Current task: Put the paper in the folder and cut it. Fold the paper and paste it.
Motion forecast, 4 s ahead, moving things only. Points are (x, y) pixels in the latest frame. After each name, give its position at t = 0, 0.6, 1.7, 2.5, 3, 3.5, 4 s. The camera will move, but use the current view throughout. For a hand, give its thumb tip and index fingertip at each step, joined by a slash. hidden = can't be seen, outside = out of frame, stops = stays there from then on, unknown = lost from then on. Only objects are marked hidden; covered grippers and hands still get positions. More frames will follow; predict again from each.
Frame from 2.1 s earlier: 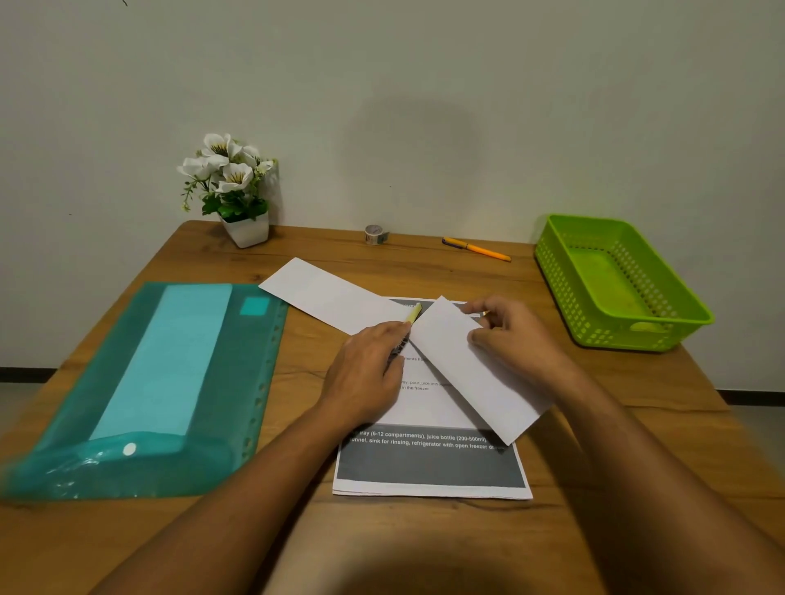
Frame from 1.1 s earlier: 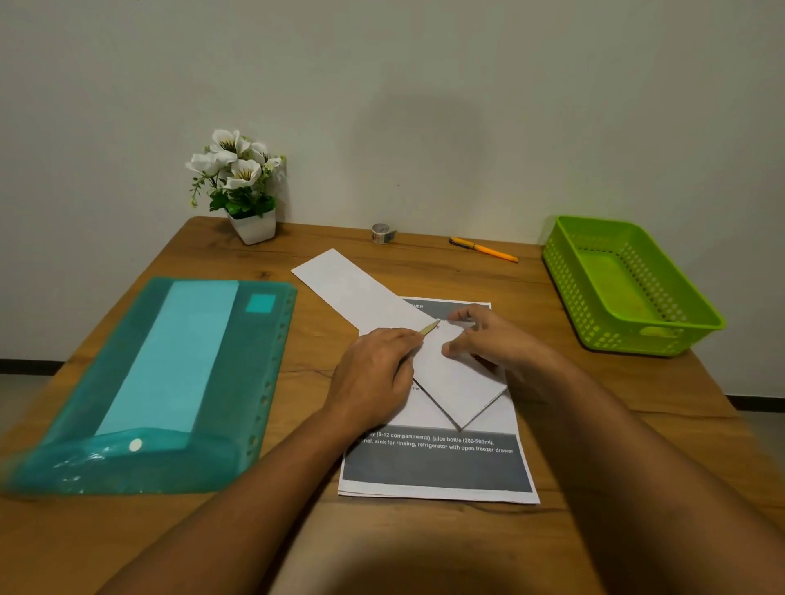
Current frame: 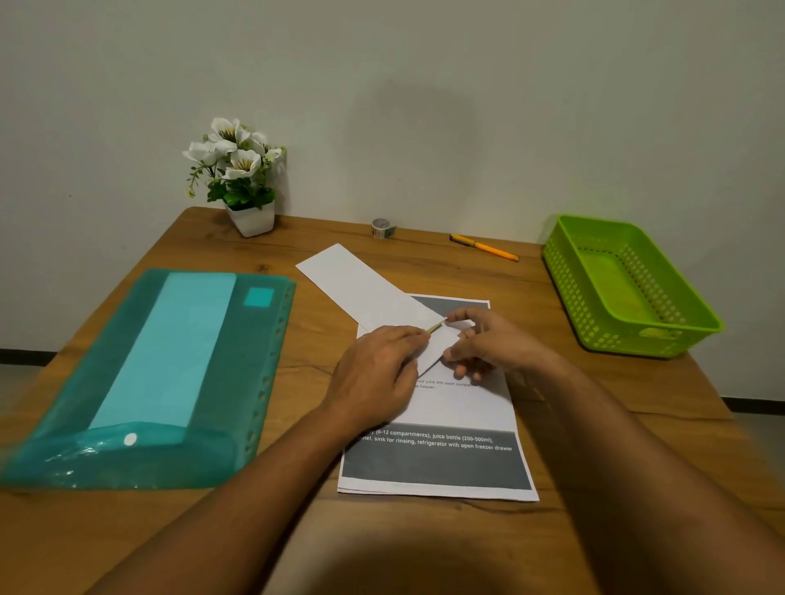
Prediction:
white envelope: (364, 292) (365, 293) (461, 194) (457, 266) (455, 287) (486, 293) (498, 304)
left hand: (407, 361)/(424, 337) (412, 363)/(430, 325) (423, 120)/(430, 106) (448, 179)/(453, 171) (446, 170)/(450, 167) (437, 193)/(433, 190) (400, 235)/(397, 238)
right hand: (446, 358)/(446, 324) (439, 334)/(441, 333) (522, 119)/(522, 110) (479, 186)/(477, 186) (479, 174)/(488, 184) (498, 181)/(500, 182) (478, 253)/(475, 242)

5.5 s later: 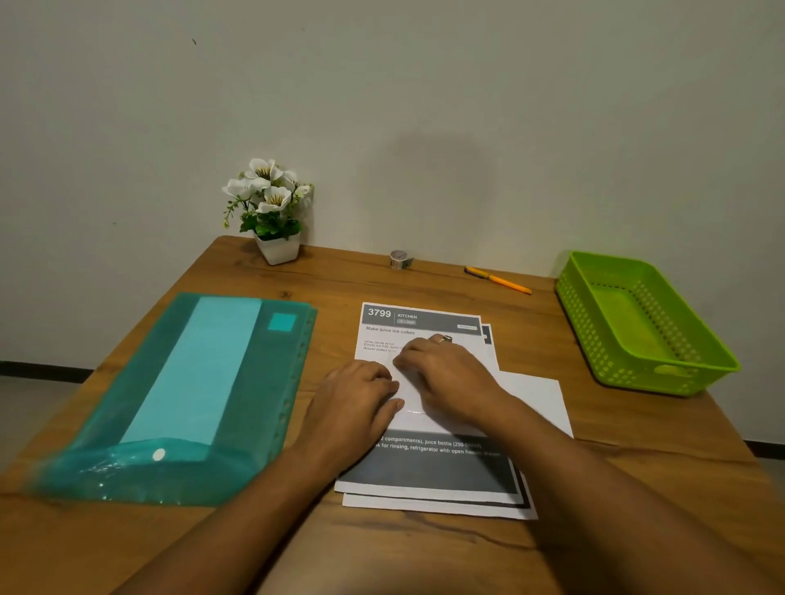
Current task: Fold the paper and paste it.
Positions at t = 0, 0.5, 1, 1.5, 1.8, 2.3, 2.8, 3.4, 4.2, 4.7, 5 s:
white envelope: (485, 399) (483, 400) (482, 399) (481, 399) (484, 398) (481, 404) (482, 402) (476, 385) (461, 386) (456, 391) (456, 391)
left hand: (399, 398)/(395, 387) (386, 415)/(386, 403) (386, 417)/(386, 403) (386, 417)/(386, 405) (387, 417)/(387, 405) (387, 418)/(386, 406) (387, 420)/(386, 406) (388, 401)/(391, 372) (404, 386)/(403, 353) (412, 313)/(413, 300) (411, 261)/(400, 250)
right hand: (412, 374)/(396, 364) (406, 388)/(389, 376) (408, 398)/(392, 379) (395, 400)/(386, 394) (402, 376)/(392, 368) (398, 401)/(382, 387) (405, 387)/(409, 360) (417, 392)/(402, 371) (485, 380)/(504, 344) stops

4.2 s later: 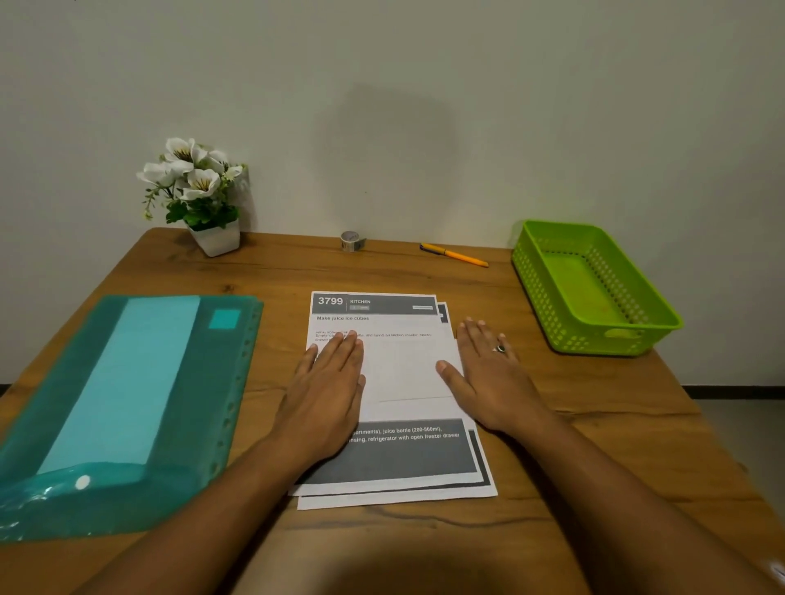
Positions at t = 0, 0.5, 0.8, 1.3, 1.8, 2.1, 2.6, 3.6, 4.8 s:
small roll of stamp tape: (352, 240) (352, 240) (357, 239) (358, 243) (387, 334) (387, 350) (390, 351) (388, 351) (378, 306)
left hand: (358, 375)/(357, 340) (363, 298)/(365, 283) (361, 242)/(349, 231) (364, 240)/(352, 245) (401, 338)/(376, 344) (390, 364)/(385, 357) (392, 361)/(388, 358) (380, 365)/(389, 350) (382, 309)/(382, 314)
right hand: (442, 360)/(461, 321) (444, 357)/(461, 318) (445, 356)/(462, 317) (443, 356)/(461, 316) (442, 358)/(460, 321) (440, 357)/(458, 319) (409, 355)/(406, 349) (410, 355)/(407, 360) (453, 340)/(450, 344)

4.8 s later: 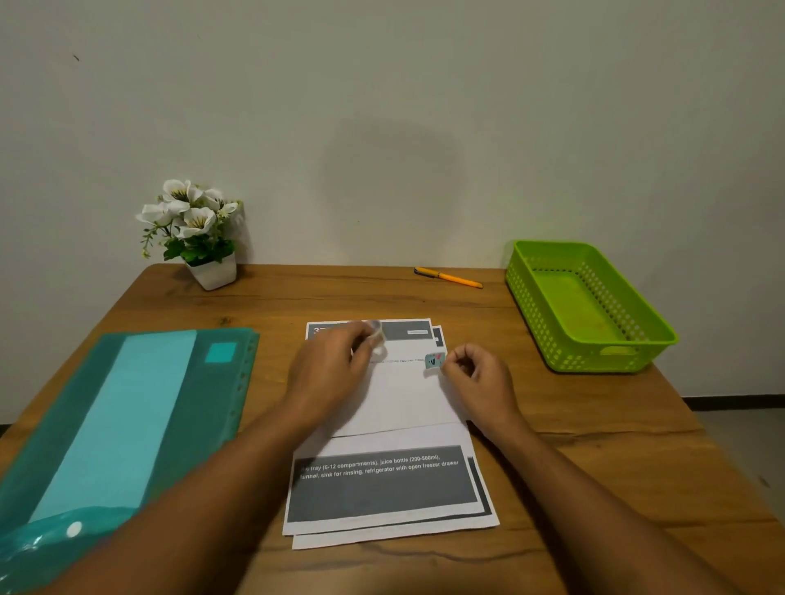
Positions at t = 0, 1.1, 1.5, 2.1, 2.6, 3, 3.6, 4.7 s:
white envelope: (411, 396) (424, 392) (439, 395) (439, 397) (439, 399) (437, 400) stops
small roll of stamp tape: (372, 334) (351, 282) stops
small teal stamp: (434, 361) (441, 358) (483, 353) (478, 371) (476, 371) (475, 372) (480, 372) hidden
left hand: (375, 336)/(375, 341) (421, 366)/(418, 334) (433, 379)/(433, 359) (438, 382)/(435, 359) (437, 381)/(435, 358) (438, 380)/(435, 357) (437, 381)/(435, 358) (439, 385)/(444, 364)
right hand: (449, 364)/(446, 368) (453, 365)/(450, 367) (490, 356)/(488, 366) (481, 368)/(488, 371) (483, 372)/(489, 378) (483, 373)/(488, 379) (495, 374)/(505, 366) (479, 393)/(468, 366)

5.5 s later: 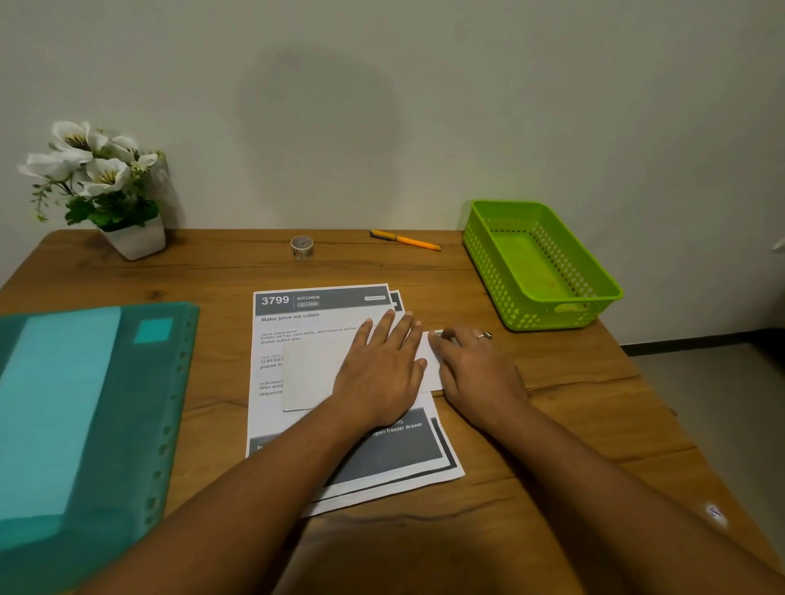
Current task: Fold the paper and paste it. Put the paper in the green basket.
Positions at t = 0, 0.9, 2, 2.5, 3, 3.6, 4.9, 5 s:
white envelope: (386, 368) (385, 368) (384, 370) (388, 367) (383, 363) (389, 334) (560, 261) (567, 271)
small teal stamp: hidden (438, 338) (448, 335) (440, 338) (440, 338) (469, 325) (622, 284) (616, 287)
left hand: (423, 354)/(419, 317) (430, 358)/(421, 318) (429, 360)/(420, 318) (432, 359)/(420, 317) (321, 387)/(303, 316) (301, 344)/(298, 334) (511, 231)/(503, 194) (544, 272)/(542, 235)
right hand: (445, 359)/(434, 337) (444, 354)/(451, 333) (440, 359)/(438, 329) (442, 361)/(454, 361) (430, 366)/(448, 355) (457, 345)/(469, 312) (616, 312)/(614, 312) (611, 310)/(611, 311)

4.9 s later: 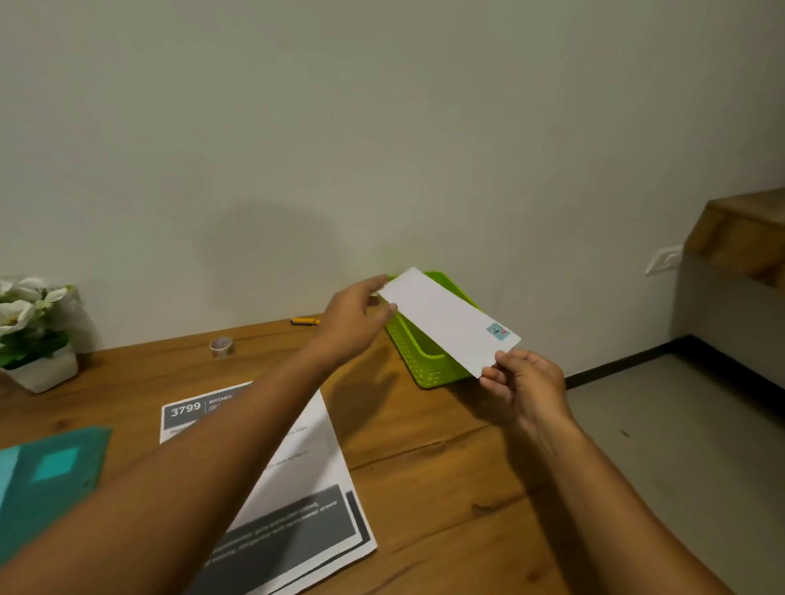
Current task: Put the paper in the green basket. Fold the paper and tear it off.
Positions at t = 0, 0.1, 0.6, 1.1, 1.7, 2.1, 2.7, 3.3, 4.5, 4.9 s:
small teal stamp: (498, 331) (498, 333) (480, 337) stops
printed sheet numbered 3799: (264, 472) (264, 472) (264, 472) (264, 472) (264, 472) (264, 472) (267, 477) (267, 468) (258, 489) (259, 490)
left hand: (391, 305)/(382, 275) (427, 334)/(422, 303) (446, 382)/(446, 346) (413, 385)/(412, 347) (215, 437)/(202, 401) (217, 440)/(206, 402) (229, 445)/(221, 375) (235, 433)/(225, 366) (236, 436)/(221, 419) (239, 447)/(241, 422)
right hand: (495, 356)/(495, 356) (493, 355)/(494, 356) (473, 346)/(472, 359) (436, 353)/(446, 375) (216, 480)/(232, 421) (254, 438)/(277, 381) (276, 418)/(283, 372) (274, 420)/(265, 351) (259, 430)/(282, 404) (268, 440)/(269, 430)

